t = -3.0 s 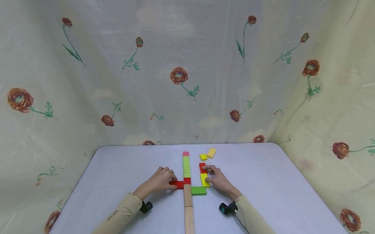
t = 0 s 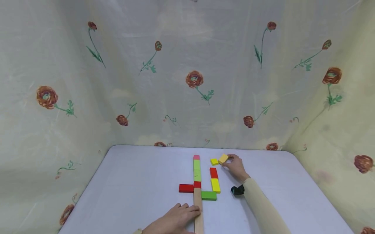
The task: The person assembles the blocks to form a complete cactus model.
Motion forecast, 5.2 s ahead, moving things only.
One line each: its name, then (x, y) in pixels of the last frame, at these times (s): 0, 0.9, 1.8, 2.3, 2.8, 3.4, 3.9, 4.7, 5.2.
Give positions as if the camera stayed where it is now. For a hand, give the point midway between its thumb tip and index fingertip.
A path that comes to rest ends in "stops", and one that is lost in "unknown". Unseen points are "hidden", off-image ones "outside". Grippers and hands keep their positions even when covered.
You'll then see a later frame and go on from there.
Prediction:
pale yellow rectangular block: (223, 159) (205, 161) (179, 174) (180, 176) stops
right hand: (227, 157) (210, 159) (185, 170) (186, 171) (186, 172) (186, 173) (199, 158) (218, 156) (218, 159)

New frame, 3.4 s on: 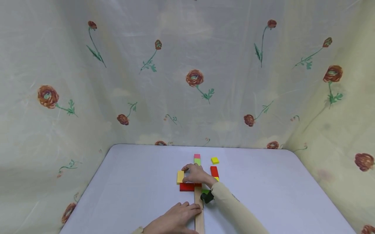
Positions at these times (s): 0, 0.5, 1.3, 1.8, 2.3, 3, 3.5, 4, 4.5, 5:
small bright yellow square block: (215, 160) (215, 160) (215, 160) (215, 161) (215, 161) (202, 156) (186, 164) (184, 167) stops
right hand: (186, 171) (199, 157) (218, 155) (218, 158) (219, 159) (207, 154) (192, 161) (190, 164) stops

